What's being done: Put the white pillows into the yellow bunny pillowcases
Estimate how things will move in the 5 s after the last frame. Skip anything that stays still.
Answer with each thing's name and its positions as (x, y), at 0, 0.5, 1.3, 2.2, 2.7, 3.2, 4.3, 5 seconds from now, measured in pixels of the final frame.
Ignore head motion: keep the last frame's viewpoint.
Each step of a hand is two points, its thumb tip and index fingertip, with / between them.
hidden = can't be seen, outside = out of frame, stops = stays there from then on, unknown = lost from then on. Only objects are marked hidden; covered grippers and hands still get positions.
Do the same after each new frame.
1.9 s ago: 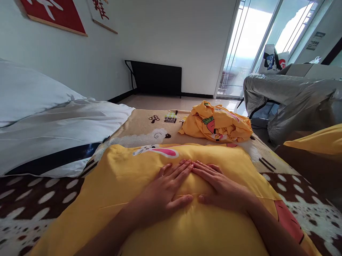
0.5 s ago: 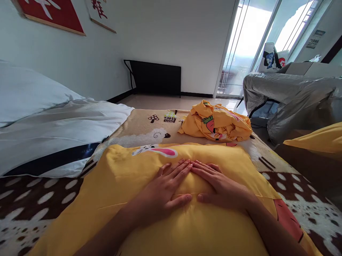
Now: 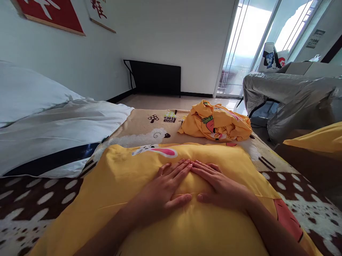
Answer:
pillow in yellow bunny pillowcase: (179, 206) (179, 206) (179, 206) (179, 206) (179, 206) (179, 206) (178, 194) (179, 195)

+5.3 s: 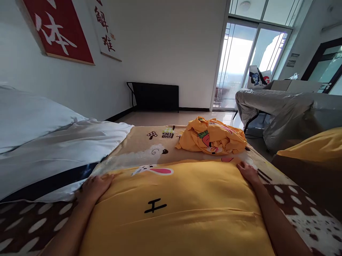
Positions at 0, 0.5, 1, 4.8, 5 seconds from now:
pillow in yellow bunny pillowcase: (176, 215) (176, 210) (167, 207) (180, 204) (181, 202)
right hand: (238, 164)/(238, 164) (234, 165)/(233, 169) (274, 128)/(274, 135) (302, 220)/(298, 211) (266, 205)/(263, 191)

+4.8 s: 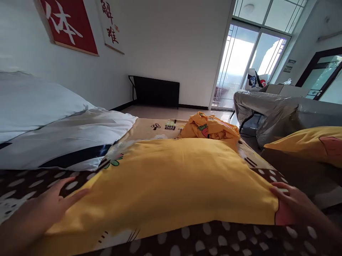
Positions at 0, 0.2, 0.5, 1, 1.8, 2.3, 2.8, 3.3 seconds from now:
pillow in yellow bunny pillowcase: (179, 185) (180, 185) (186, 187) (183, 181) stops
right hand: (272, 187)/(271, 185) (248, 178)/(247, 170) (196, 147)/(194, 146) (195, 149)/(192, 145) (199, 147)/(199, 145) (223, 150)/(221, 150) (231, 142)/(230, 141) (217, 149)/(216, 147)

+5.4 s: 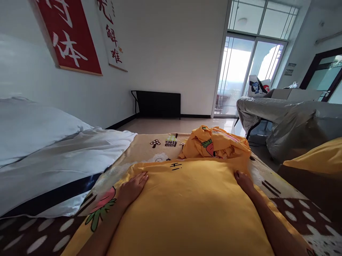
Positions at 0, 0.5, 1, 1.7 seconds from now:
left hand: (146, 177)/(146, 173) (145, 177)/(146, 173) (207, 177)/(211, 166) (142, 175)/(143, 173)

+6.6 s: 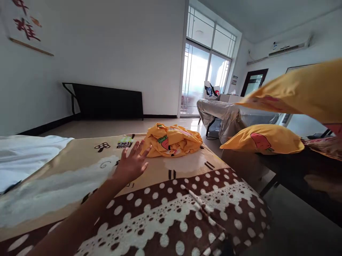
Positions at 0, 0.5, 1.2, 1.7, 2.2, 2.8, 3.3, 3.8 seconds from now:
empty yellow bunny pillowcase: (171, 141) (171, 141) (171, 141) (171, 145) (153, 142) (150, 167) (145, 171) (150, 186)
left hand: (145, 161)/(150, 148) (120, 183)/(123, 169) (135, 206)/(138, 192) (137, 208)/(140, 193) (130, 193)/(135, 182) (90, 184)/(100, 176) unknown

